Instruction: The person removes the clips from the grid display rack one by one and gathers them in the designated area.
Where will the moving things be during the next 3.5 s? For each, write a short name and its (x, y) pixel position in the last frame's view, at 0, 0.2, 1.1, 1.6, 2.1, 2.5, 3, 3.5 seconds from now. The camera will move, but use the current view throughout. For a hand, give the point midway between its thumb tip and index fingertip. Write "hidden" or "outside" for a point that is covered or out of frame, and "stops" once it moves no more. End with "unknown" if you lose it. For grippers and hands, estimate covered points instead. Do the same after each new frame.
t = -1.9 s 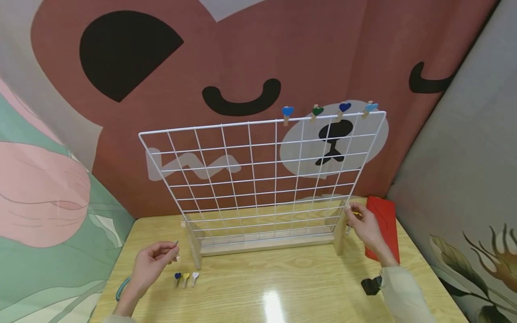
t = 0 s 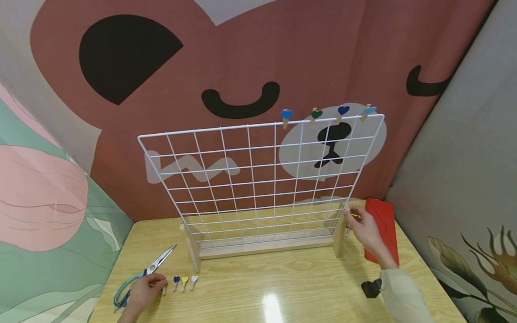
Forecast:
left hand: (167, 282) (167, 283) (168, 278) (165, 270) (180, 253) (200, 240) (218, 221) (231, 186)

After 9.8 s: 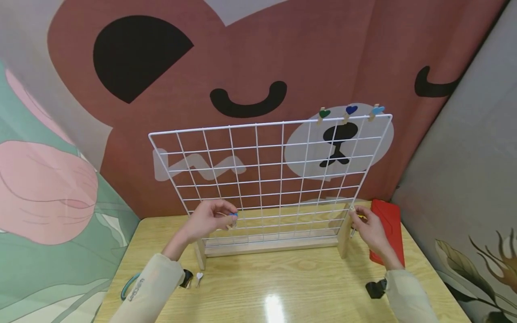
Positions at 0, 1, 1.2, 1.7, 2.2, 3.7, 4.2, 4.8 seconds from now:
bright blue heart clip: (234, 219) (211, 259) (202, 270) (198, 287) (195, 295) stops
left hand: (239, 217) (214, 255) (206, 266) (201, 286) (198, 294) (196, 294) (196, 261) (214, 232)

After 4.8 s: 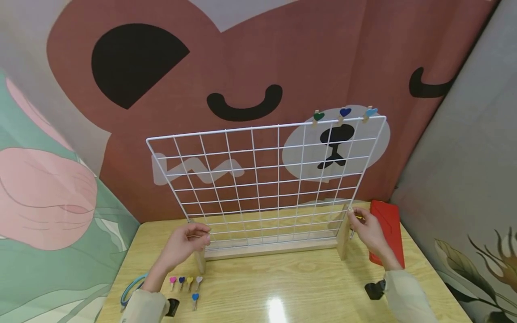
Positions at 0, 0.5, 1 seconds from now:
left hand: (212, 235) (234, 206) (252, 183)

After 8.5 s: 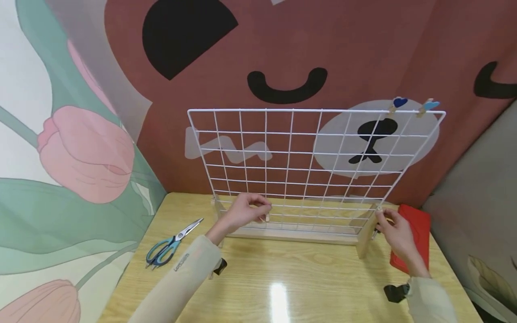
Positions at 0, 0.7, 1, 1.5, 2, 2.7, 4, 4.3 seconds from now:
green heart clip: (267, 215) (246, 229) (238, 237) (222, 249) (213, 261) (204, 272) stops
left hand: (273, 208) (254, 222) (242, 230) (225, 241) (216, 254) (208, 267) (204, 250) (215, 228)

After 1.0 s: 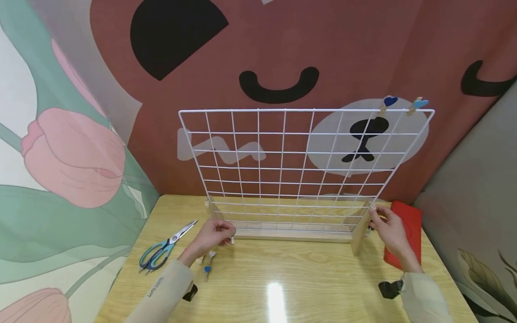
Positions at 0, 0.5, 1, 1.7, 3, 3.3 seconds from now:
green heart clip: (233, 239) (217, 251) (207, 263) (199, 274) stops
left hand: (237, 231) (220, 243) (211, 256) (203, 269) (198, 253) (209, 230)

